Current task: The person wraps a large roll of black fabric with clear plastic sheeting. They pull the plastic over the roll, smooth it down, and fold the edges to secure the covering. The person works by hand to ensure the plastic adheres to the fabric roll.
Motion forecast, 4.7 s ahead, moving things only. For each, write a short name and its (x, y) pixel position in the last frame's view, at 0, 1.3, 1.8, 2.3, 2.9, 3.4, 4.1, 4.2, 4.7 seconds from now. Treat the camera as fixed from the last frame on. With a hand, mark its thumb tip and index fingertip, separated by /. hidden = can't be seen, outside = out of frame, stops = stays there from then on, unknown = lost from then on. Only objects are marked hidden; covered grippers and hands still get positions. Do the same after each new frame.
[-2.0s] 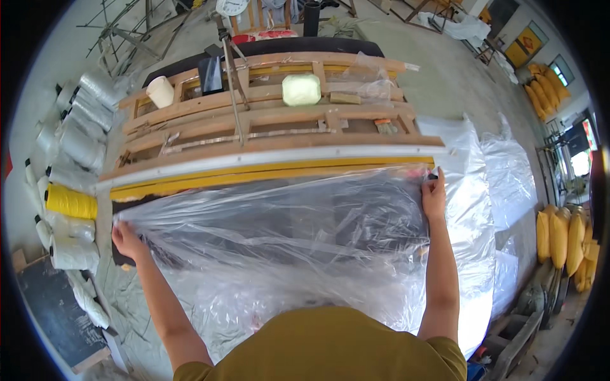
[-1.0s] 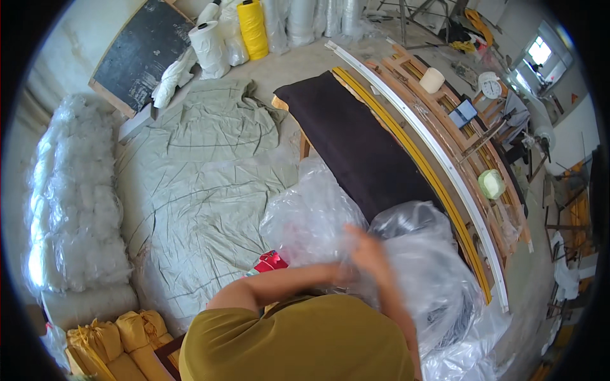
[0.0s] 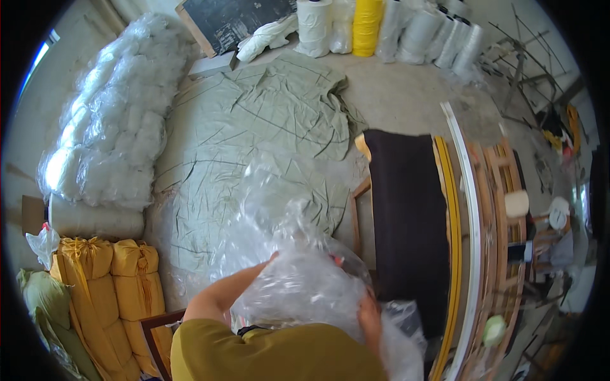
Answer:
clear plastic sheet: (300, 267) (263, 59) (270, 125) (271, 119) (106, 45) (94, 108) (66, 146) (83, 151) (125, 130)
left hand: (280, 253)/(275, 247) (245, 186)/(247, 170) (251, 182)/(248, 182) (248, 170)/(255, 171) (19, 217)/(22, 210) (46, 284)/(45, 280) (66, 355)/(69, 355) (80, 362)/(84, 363) (89, 267)/(90, 265)
right hand: (359, 302)/(362, 295) outside (329, 62)/(340, 56) (591, 183)/(589, 168) (305, 49)/(279, 33) (352, 85)/(352, 80) (224, 101)/(223, 90) (264, 122)/(265, 110) (320, 55)/(319, 52)

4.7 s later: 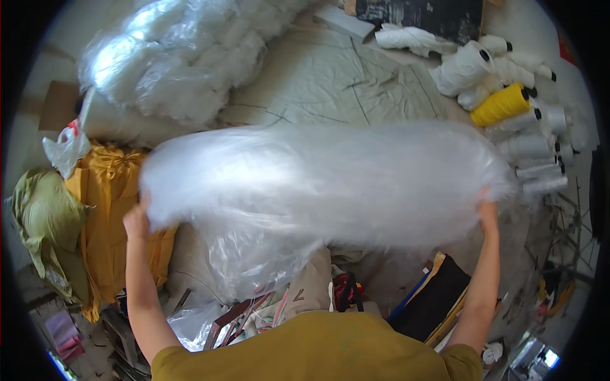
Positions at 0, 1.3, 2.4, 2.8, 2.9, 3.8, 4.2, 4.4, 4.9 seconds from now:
clear plastic sheet: (310, 190) (391, 292) stops
clear plastic sheet: hidden outside outside outside outside outside (361, 370) (350, 380) outside
left hand: (137, 221)/(138, 217) (385, 361)/(395, 360) outside outside outside (401, 349)/(400, 348) (400, 336)/(405, 333) (407, 339)/(420, 337) (430, 314)/(445, 304)
right hand: (477, 202)/(477, 192) outside outside outside outside outside outside outside outside

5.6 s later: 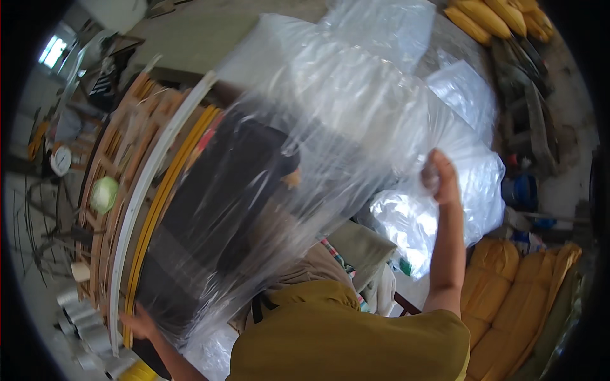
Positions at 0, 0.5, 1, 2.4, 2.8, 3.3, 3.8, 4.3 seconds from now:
clear plastic sheet: (305, 176) (245, 233) (190, 285) (198, 281) (219, 281) (216, 285) (232, 262) (220, 265)
left hand: (133, 304)/(119, 311) (199, 245)/(211, 245) (224, 290)/(215, 266) (140, 338)/(144, 326) (177, 339)/(178, 340) (159, 324)/(152, 325) (152, 360)/(154, 362) (155, 361)/(156, 361)
right hand: (436, 157)/(429, 165) (283, 203)/(286, 197) (186, 288)/(132, 271) (232, 162)/(222, 140) (289, 138)/(276, 127) (252, 155)/(243, 133) (230, 232)/(216, 204) (226, 179)/(221, 160)

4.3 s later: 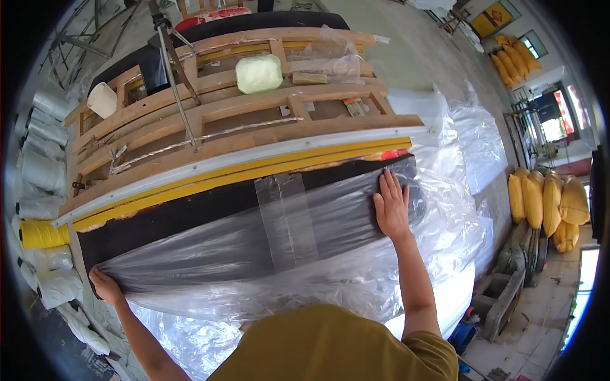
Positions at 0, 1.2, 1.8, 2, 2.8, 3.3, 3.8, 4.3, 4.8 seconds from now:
clear plastic sheet: (315, 252) (283, 243) (299, 257) (290, 272) (293, 258) (303, 253) (308, 262) (251, 254) (256, 252)
left hand: (94, 269)/(93, 268) (100, 218)/(97, 222) (144, 267)/(136, 275) (159, 252)/(147, 232) (102, 273)/(103, 272) (96, 271)/(95, 272) (95, 299)/(93, 298) (97, 239)/(97, 239) (98, 220)/(97, 219)
right hand: (378, 194)/(384, 178) (409, 147)/(417, 135) (372, 167)/(373, 167) (322, 209)/(321, 210) (331, 288)/(332, 274) (407, 179)/(412, 170) (368, 193)/(374, 177) (403, 137)/(401, 137) (411, 151)/(417, 133)

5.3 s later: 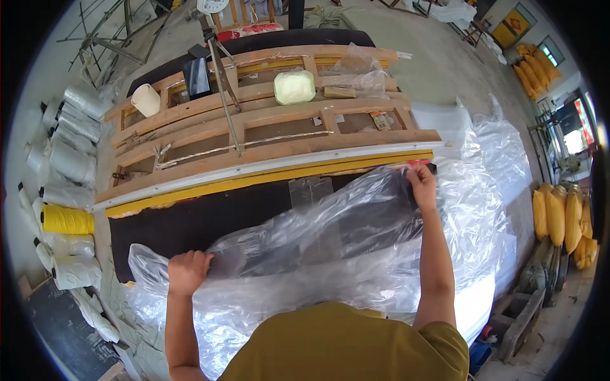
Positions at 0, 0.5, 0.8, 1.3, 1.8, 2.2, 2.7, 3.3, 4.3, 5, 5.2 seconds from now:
clear plastic sheet: (329, 257) (351, 271) (301, 269) (315, 260) (294, 262) (257, 267) (289, 263) (318, 253) (329, 267) (241, 255) (240, 243)
left hand: (189, 253)/(185, 258) (331, 250)/(331, 245) (141, 242)/(142, 244) (147, 235)/(146, 231) (132, 245)/(131, 248) (134, 236)/(134, 238) (133, 240)/(134, 241) (118, 254)/(118, 257) (84, 301)/(84, 303) (105, 223)/(104, 224) (105, 214)/(101, 217)
right hand: (406, 175)/(406, 171) (401, 194)/(409, 183) (380, 208)/(385, 191) (409, 196)/(413, 183) (384, 215)/(396, 195) (219, 283)/(219, 268) (263, 294)/(269, 288) (424, 245)/(437, 237) (395, 204)/(406, 186) (445, 158)/(446, 156) (445, 148)/(448, 150)

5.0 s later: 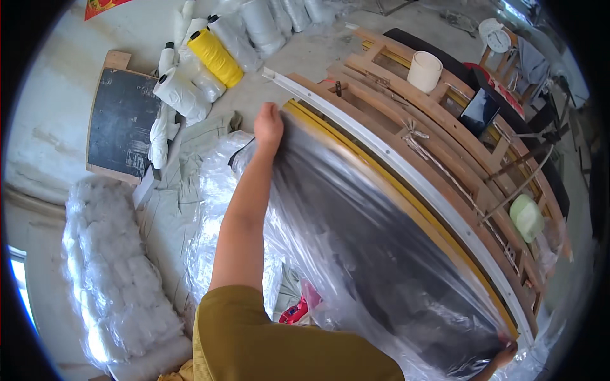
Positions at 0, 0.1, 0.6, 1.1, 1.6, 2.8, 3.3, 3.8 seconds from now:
clear plastic sheet: (362, 267) (370, 256) (402, 285) (418, 353) (419, 371) (401, 327) (433, 344) (435, 342)
left hand: (273, 109)/(271, 108) (282, 102)/(276, 100) (277, 108)/(272, 105) (335, 277)/(346, 265) (437, 344)/(451, 336) (313, 174)/(307, 172) (297, 160)/(293, 160) (264, 145)/(256, 148)
right hand: (514, 343)/(515, 342) (520, 336)/(519, 339) (515, 350)/(521, 348) (495, 345)/(501, 348) (431, 349)/(440, 343) (388, 377)/(390, 373) outside outside

